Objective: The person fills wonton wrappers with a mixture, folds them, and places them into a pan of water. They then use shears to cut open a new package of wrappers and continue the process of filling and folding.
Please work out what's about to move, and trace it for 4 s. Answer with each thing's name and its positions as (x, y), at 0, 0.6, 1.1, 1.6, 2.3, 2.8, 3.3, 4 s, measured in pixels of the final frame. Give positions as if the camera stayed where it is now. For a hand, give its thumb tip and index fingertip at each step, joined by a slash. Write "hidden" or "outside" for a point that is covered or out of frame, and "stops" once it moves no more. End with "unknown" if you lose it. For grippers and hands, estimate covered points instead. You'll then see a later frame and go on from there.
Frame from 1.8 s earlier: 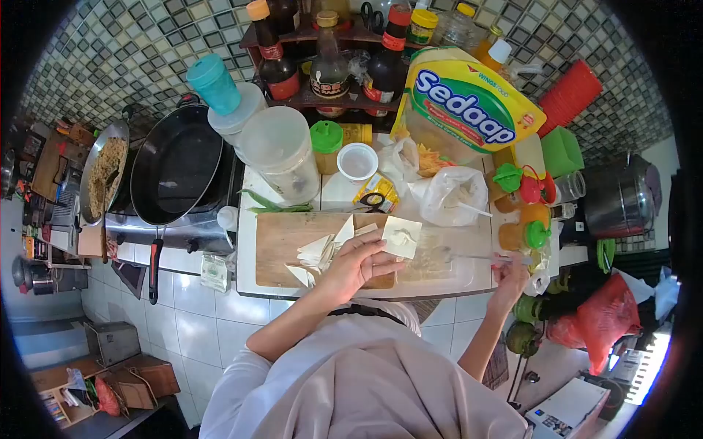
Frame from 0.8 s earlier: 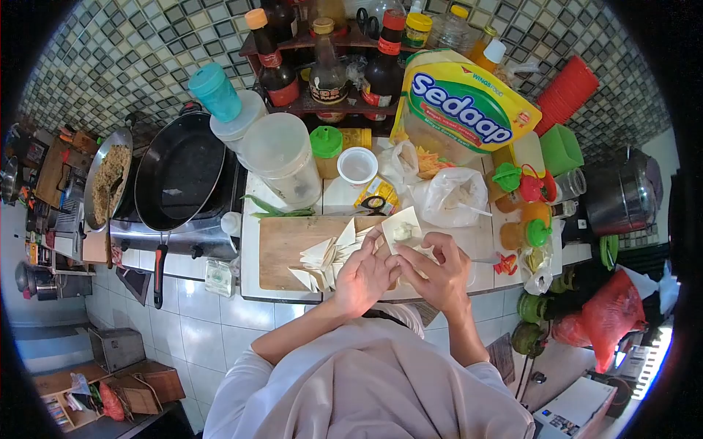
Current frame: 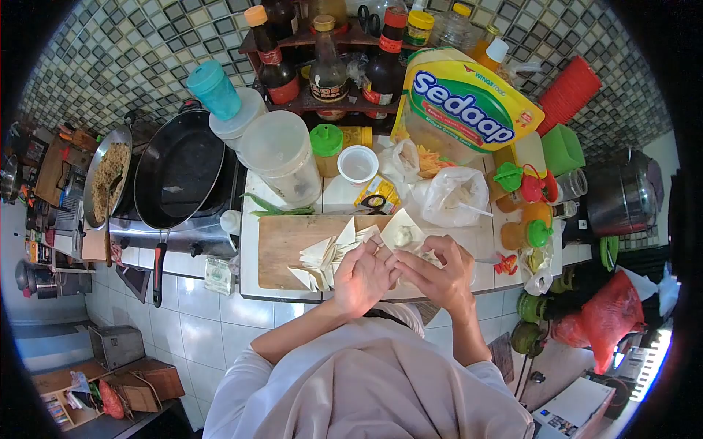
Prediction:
white filled wonton: (403, 234) (403, 234) (395, 236) (392, 241) (392, 244) (386, 244) (388, 240) (392, 246)
left hand: (358, 240)/(390, 232) (361, 243)/(396, 226) (394, 258)/(393, 223) (386, 253)/(389, 232) (385, 253)/(386, 233) (371, 238)/(379, 229) (373, 243)/(388, 242) (401, 267)/(410, 271)
right hand: (407, 265)/(401, 254) (414, 264)/(406, 255) (403, 256)/(410, 247) (401, 243)/(408, 237) (398, 241)/(405, 232) (397, 247)/(399, 238) (402, 244)/(402, 240) (404, 245)/(407, 243)

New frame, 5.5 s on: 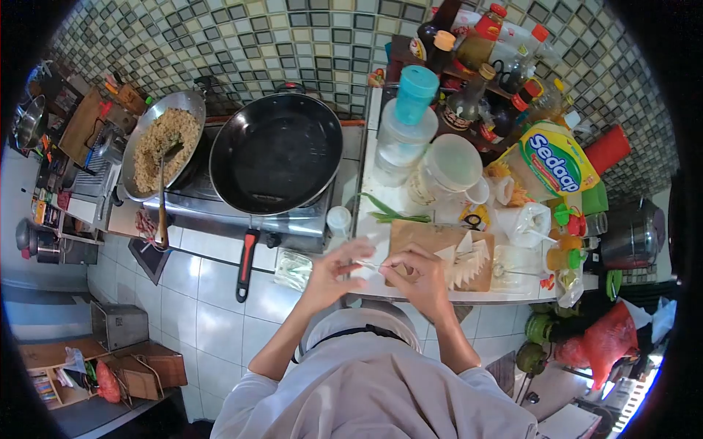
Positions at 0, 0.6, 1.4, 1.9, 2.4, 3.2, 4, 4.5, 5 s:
white filled wonton: (369, 267) (288, 184) (289, 142) stops
white triangular wonton: hidden hidden hidden hidden hidden (446, 247) (333, 159) (330, 174) (330, 174)
left hand: (366, 275)/(367, 248) (246, 243)/(247, 230) (376, 261)/(368, 268) (434, 281)/(434, 264) (432, 262)/(436, 249) (439, 262)/(442, 246) (306, 166)/(303, 161) (282, 164)/(278, 159) (305, 163)/(302, 163)
right hand: (385, 270)/(388, 264) (282, 182)/(285, 181) (483, 271)/(488, 263) (462, 268)/(460, 251) (455, 263)/(449, 253) (452, 252)/(451, 247) (445, 249)/(444, 239) (448, 254)/(451, 243) (451, 272)/(453, 250)

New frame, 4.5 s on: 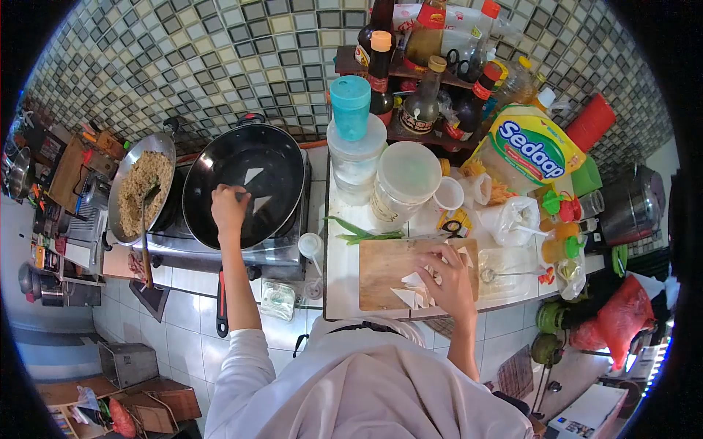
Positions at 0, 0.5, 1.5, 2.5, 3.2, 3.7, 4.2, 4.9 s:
white triangular wonton: hidden hidden (407, 278) (258, 196) (254, 210) stops
white triangular wonton: hidden hidden hidden hidden hidden (419, 281) (400, 272) (369, 272)
left hand: (246, 197)/(242, 194) (256, 198)/(253, 198) (394, 287)/(395, 278) (255, 197)/(254, 194) (235, 191)/(230, 190) (344, 257)/(343, 252) (378, 281)/(378, 270) (366, 282)/(370, 269)
right hand: (420, 271)/(421, 259) (428, 288)/(427, 264) (420, 271)/(422, 266) (409, 270)/(411, 265) (417, 273)/(417, 266) (431, 295)/(426, 279) (417, 274)/(421, 268) (390, 280)/(392, 273)

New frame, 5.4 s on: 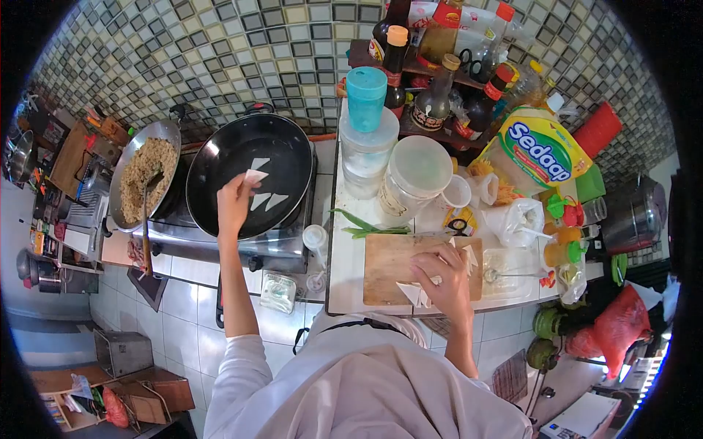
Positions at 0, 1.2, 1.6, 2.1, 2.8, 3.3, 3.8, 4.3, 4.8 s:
white triangular wonton: (255, 176) (245, 200) stops
white triangular wonton: hidden hidden (418, 285) (418, 286) (276, 169) (285, 188) stops
white triangular wonton: hidden hidden hidden hidden hidden (418, 292) (407, 277) (381, 274) (380, 274)
left hand: (251, 179)/(256, 175) (303, 199)/(299, 192) (410, 298)/(416, 280) (408, 299)/(409, 287) (271, 170)/(268, 167) (277, 177)/(276, 175) (358, 235)/(356, 222) (383, 281)/(387, 267) (383, 283)/(385, 270)
right hand: (415, 268)/(418, 263) (422, 305)/(428, 286) (426, 302)/(435, 286) (426, 299)/(438, 285) (422, 298)/(429, 289) (425, 299)/(430, 292) (415, 283)/(420, 278) (397, 279)/(401, 266) (395, 281)/(399, 273)

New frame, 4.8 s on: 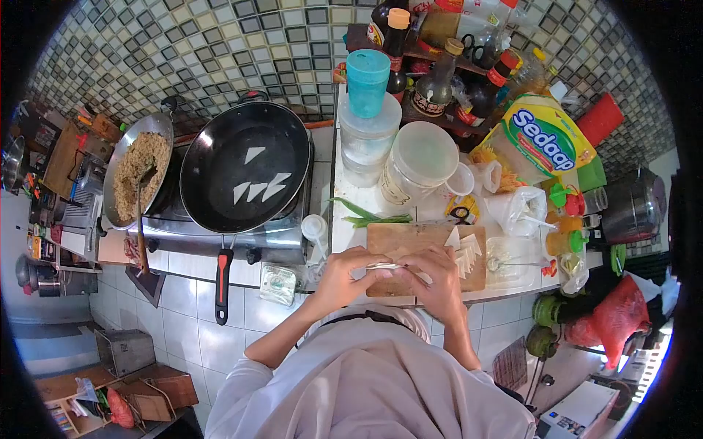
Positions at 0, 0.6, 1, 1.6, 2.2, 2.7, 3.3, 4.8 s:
white triangular wonton: (383, 266) (335, 193) (272, 167) (280, 173) stops
white triangular wonton: hidden hidden hidden (431, 277) (434, 279) (431, 277) (403, 256) (270, 168)
left hand: (387, 276)/(389, 262) (322, 197)/(323, 192) (268, 166)/(268, 164) (333, 192)/(330, 190) (420, 286)/(424, 271) (419, 284)/(420, 275) (388, 263)/(390, 255) (344, 202)/(342, 196)
right hand: (399, 273)/(404, 264) (408, 267)/(411, 257) (423, 269)/(427, 258) (441, 286)/(448, 268) (433, 289)/(440, 273) (435, 288)/(444, 276) (425, 278)/(426, 269) (447, 285)/(454, 266)

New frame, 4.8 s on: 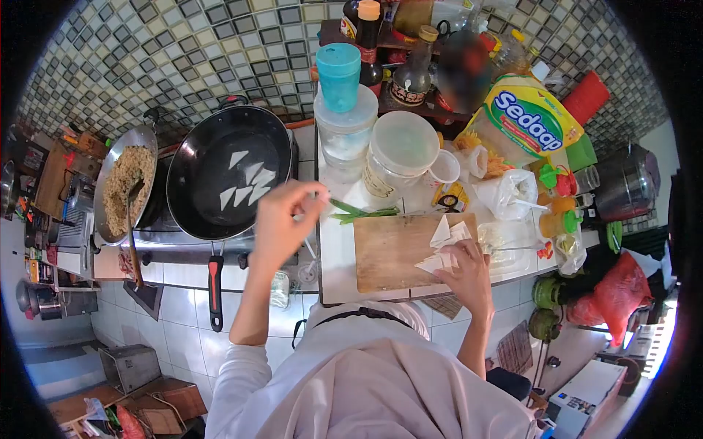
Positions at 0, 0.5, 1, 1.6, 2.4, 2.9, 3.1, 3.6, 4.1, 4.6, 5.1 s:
white triangular wonton: (429, 264) (429, 265) (423, 268) (426, 276) (214, 170) (236, 177) stops
white triangular wonton: hidden hidden hidden hidden (436, 260) (436, 261) (434, 261) (380, 262) (383, 260) (224, 147) (212, 171)
left hand: (325, 199)/(322, 193) (385, 268)/(386, 258) (404, 278)/(402, 269) (415, 282)/(414, 275) (212, 172)/(206, 172) (224, 169)/(221, 164) (223, 159)/(219, 156) (378, 268)/(381, 250) (375, 266)/(376, 257) (215, 149)/(215, 144) (210, 170)/(207, 169)
right hand: (439, 275)/(445, 255) (436, 276)/(441, 259) (437, 273)/(441, 265) (456, 267)/(463, 254) (444, 269)/(454, 260) (446, 270)/(452, 262) (444, 268)/(451, 262) (392, 268)/(396, 262) (389, 267)/(391, 254) (435, 250)/(441, 230) (454, 252)/(461, 235)

